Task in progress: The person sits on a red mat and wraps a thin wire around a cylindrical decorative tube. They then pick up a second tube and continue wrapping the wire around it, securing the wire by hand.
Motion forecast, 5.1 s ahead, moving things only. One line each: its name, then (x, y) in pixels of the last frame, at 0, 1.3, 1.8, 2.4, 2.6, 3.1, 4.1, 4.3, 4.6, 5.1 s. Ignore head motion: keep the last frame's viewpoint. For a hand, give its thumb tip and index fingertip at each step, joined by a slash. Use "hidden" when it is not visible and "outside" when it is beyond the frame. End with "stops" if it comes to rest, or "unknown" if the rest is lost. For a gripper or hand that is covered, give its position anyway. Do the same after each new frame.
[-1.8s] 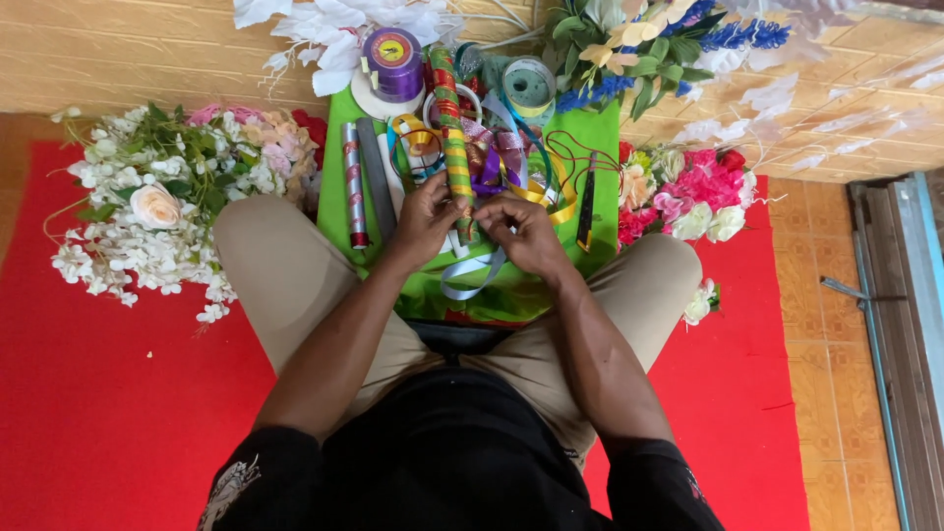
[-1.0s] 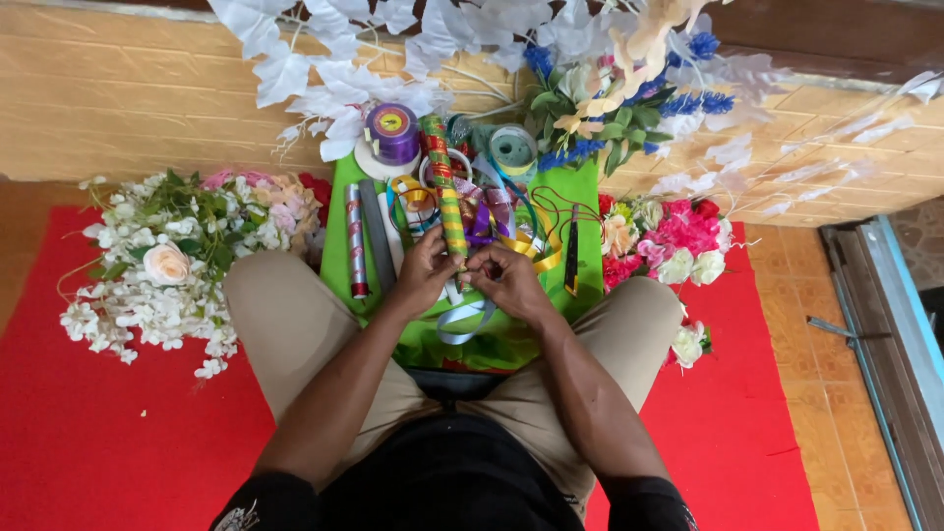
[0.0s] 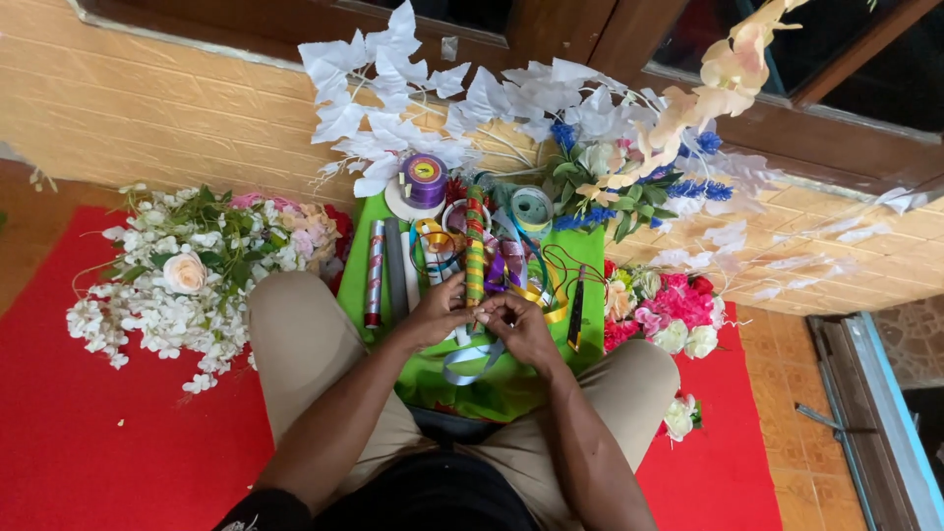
green, yellow and red striped tube: (475, 254) (463, 241) (455, 234) (439, 227) (445, 229) (427, 228) (421, 239) (422, 238) (429, 242) (431, 245)
thin shiny red wire strip: (481, 320) (481, 308) (479, 304) (483, 300) (484, 301) (476, 298) (493, 301) (492, 298) (498, 303) (497, 305)
left hand: (480, 313)/(469, 268) (478, 300)/(449, 245) (475, 288)/(448, 243) (467, 280)/(448, 245) (468, 282)/(453, 248) (480, 277)/(446, 242) (479, 288)/(445, 253) (480, 289)/(447, 253) (482, 296)/(452, 257) (485, 297)/(455, 260)
right hand: (478, 317)/(478, 308) (489, 302)/(488, 292) (486, 304)/(484, 298) (499, 294)/(493, 295) (497, 293)/(490, 296) (474, 306)/(473, 323) (506, 286)/(497, 285) (504, 285)/(495, 284) (511, 281)/(505, 286) (515, 281)/(511, 290)

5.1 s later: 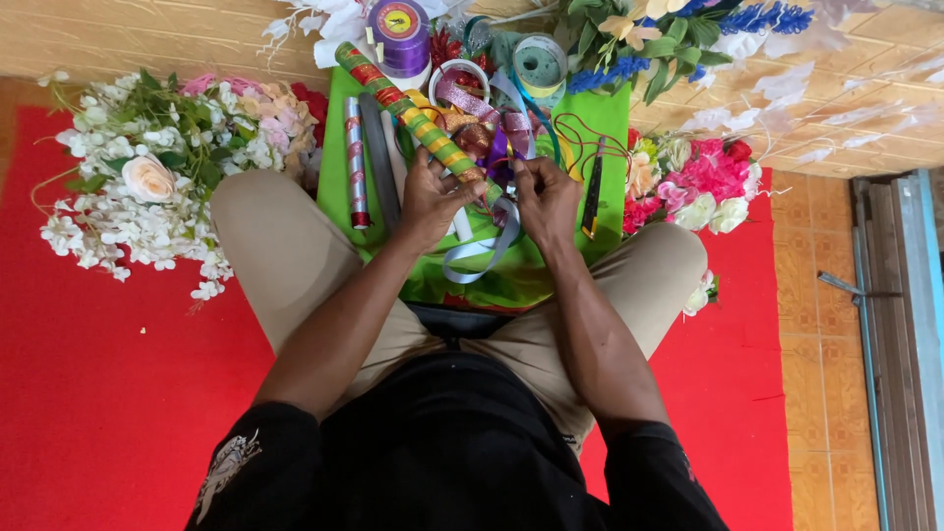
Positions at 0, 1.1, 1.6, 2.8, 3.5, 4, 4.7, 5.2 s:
green, yellow and red striped tube: (416, 125) (388, 116) (393, 115) (417, 125) (400, 128) (394, 121) (402, 115) (398, 114)
thin shiny red wire strip: (501, 195) (486, 190) (491, 188) (503, 197) (490, 192) (480, 184) stops
left hand: (486, 187)/(448, 142) (480, 175)/(426, 125) (480, 180)/(430, 129) (479, 183)/(444, 134) (467, 169)/(424, 125) (471, 173)/(419, 123) (483, 184)/(436, 127) (474, 176)/(431, 130)
right hand: (521, 164)/(516, 176) (496, 171)/(487, 169) (508, 162)/(499, 165) (515, 161)/(511, 166) (488, 181)/(494, 154) (474, 190)/(481, 166) (486, 185)/(483, 167) (477, 189)/(484, 167)

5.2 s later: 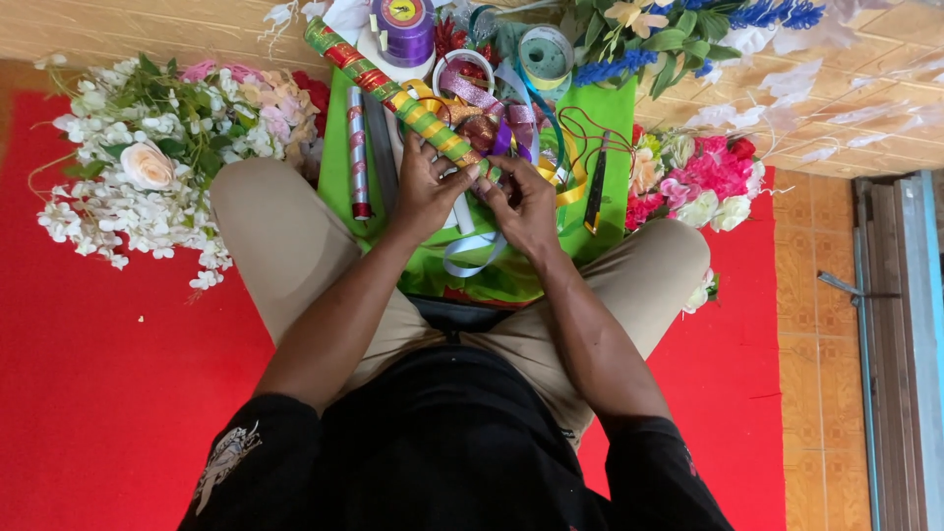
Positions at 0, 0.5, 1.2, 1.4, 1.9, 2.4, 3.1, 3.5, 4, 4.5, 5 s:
green, yellow and red striped tube: (403, 103) (406, 105) (393, 111) (376, 107) (371, 113) (368, 112) (394, 110) (389, 111) (380, 104) (405, 104) (423, 102)
thin shiny red wire strip: (490, 176) (492, 181) (486, 181) (473, 173) (470, 171) (470, 173) (490, 183) (487, 182) (488, 179) (492, 190) (493, 201)
left hand: (478, 168)/(435, 120) (488, 179)/(438, 127) (471, 160)/(424, 121) (463, 149)/(414, 114) (459, 147)/(407, 113) (468, 156)/(405, 121) (483, 168)/(423, 122) (478, 162)/(420, 121) (473, 157)/(416, 114) (488, 175)/(436, 128) (489, 187)/(448, 131)
right hand: (481, 181)/(488, 159) (482, 184)/(487, 163) (498, 175)/(491, 165) (477, 191)/(469, 187) (475, 195)/(466, 190) (466, 201)/(459, 190) (495, 166)/(491, 168) (496, 169)/(494, 173) (509, 176)/(503, 161) (492, 184)/(488, 166) (496, 181)/(495, 183)

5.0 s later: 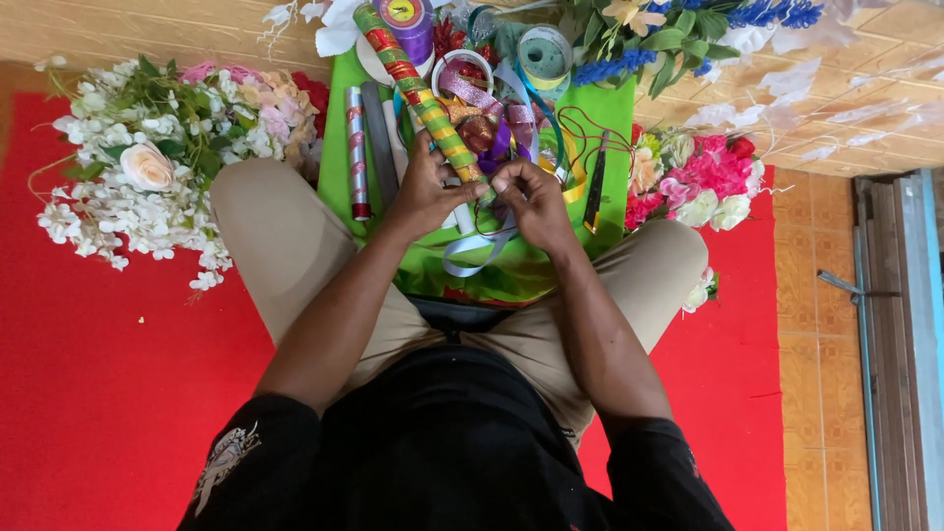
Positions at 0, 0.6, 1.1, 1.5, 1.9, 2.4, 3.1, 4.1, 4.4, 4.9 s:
green, yellow and red striped tube: (422, 100) (425, 98) (393, 108) (360, 115) (374, 112) (386, 113) (383, 119) (393, 109) stops
thin shiny red wire strip: (493, 199) (494, 198) (480, 174) (471, 166) (481, 180) (488, 180) (480, 175) (491, 184) stops
left hand: (488, 185)/(448, 129) (491, 189)/(453, 131) (478, 152)/(421, 110) (470, 152)/(396, 117) (476, 162)/(411, 121) (488, 170)/(426, 119) (479, 160)/(428, 127) (488, 165)/(422, 114) stops
right hand: (496, 180)/(494, 182) (496, 175)/(495, 175) (473, 183)/(470, 196) (468, 194)/(460, 188) (489, 174)/(484, 170) (494, 159)/(489, 165) (480, 181)/(472, 188) (499, 170)/(491, 167) stops

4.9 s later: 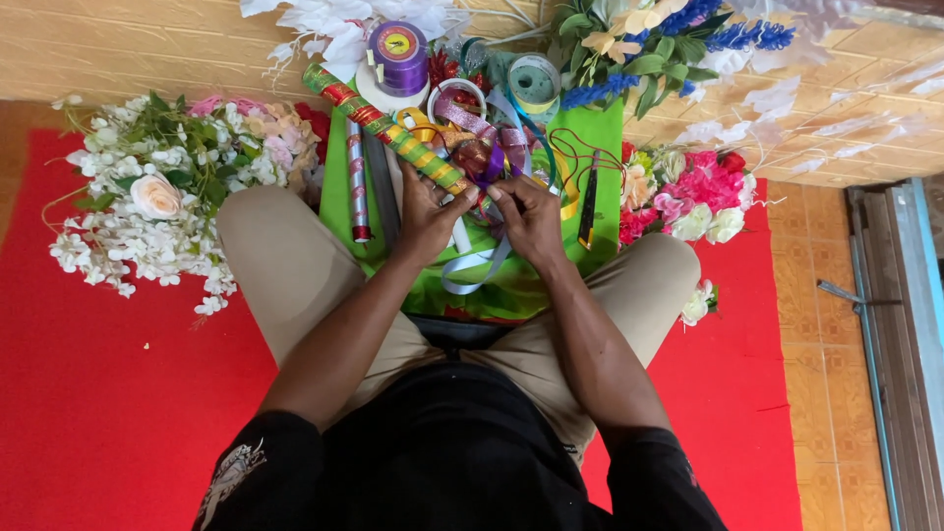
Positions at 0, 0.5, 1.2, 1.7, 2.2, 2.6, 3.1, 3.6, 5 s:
green, yellow and red striped tube: (395, 136) (399, 139) (359, 143) (372, 138) (387, 136) (393, 141) (385, 142) (370, 140) (386, 136)
thin shiny red wire strip: (487, 204) (488, 207) (464, 185) (473, 193) (485, 202) (484, 202) (478, 196) (473, 185) (480, 197)
left hand: (478, 187)/(423, 136) (478, 193)/(436, 148) (463, 170)/(400, 141) (471, 177)/(407, 143) (482, 185)/(430, 147) (481, 191)/(433, 147) (471, 178)/(425, 143) (479, 175)/(419, 138) (480, 185)/(428, 139)
right hand: (493, 186)/(486, 191) (493, 188)/(485, 197) (469, 214)/(460, 204) (479, 204)/(474, 200) (492, 186)/(484, 188) (490, 188)/(484, 199) (484, 203)/(475, 214) (471, 207)/(466, 208) (491, 179)/(483, 183)

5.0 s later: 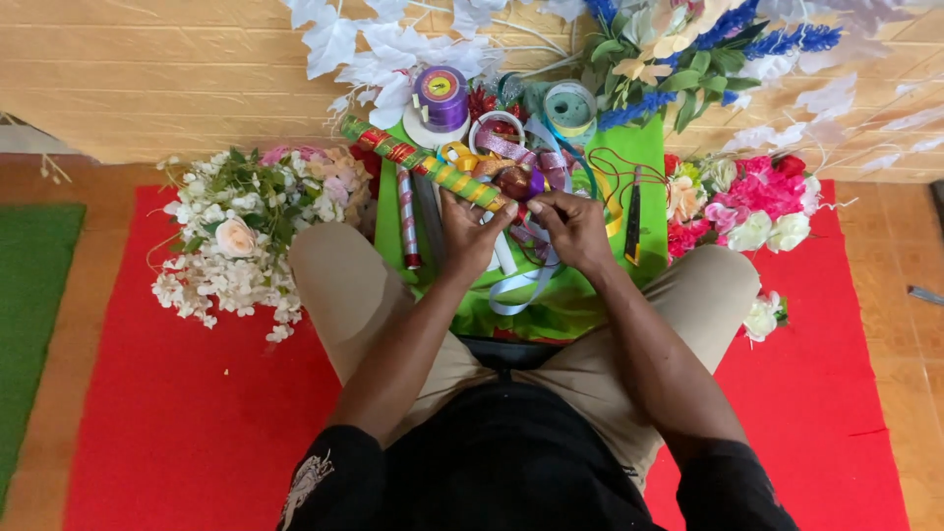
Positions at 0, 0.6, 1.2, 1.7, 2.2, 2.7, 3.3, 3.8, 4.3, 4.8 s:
green, yellow and red striped tube: (432, 168) (434, 173) (442, 170) (436, 168) (432, 174) (420, 184) (420, 179) (432, 174) (432, 185) (440, 190)
left hand: (522, 207)/(471, 168) (519, 210)/(470, 170) (519, 214)/(480, 172) (511, 202)/(476, 169) (514, 200)/(471, 167) (509, 195)/(466, 170) (515, 198)/(467, 170) (521, 206)/(478, 169) (519, 210)/(480, 175) (515, 200)/(501, 177)
right hand: (532, 200)/(525, 204) (532, 206)/(523, 211) (532, 214)/(526, 217) (533, 214)/(526, 219) (522, 219)/(519, 231) (515, 222)/(510, 243) (532, 225)/(528, 222) (540, 209)/(534, 208) (536, 209)/(530, 210) (541, 194)/(538, 195)

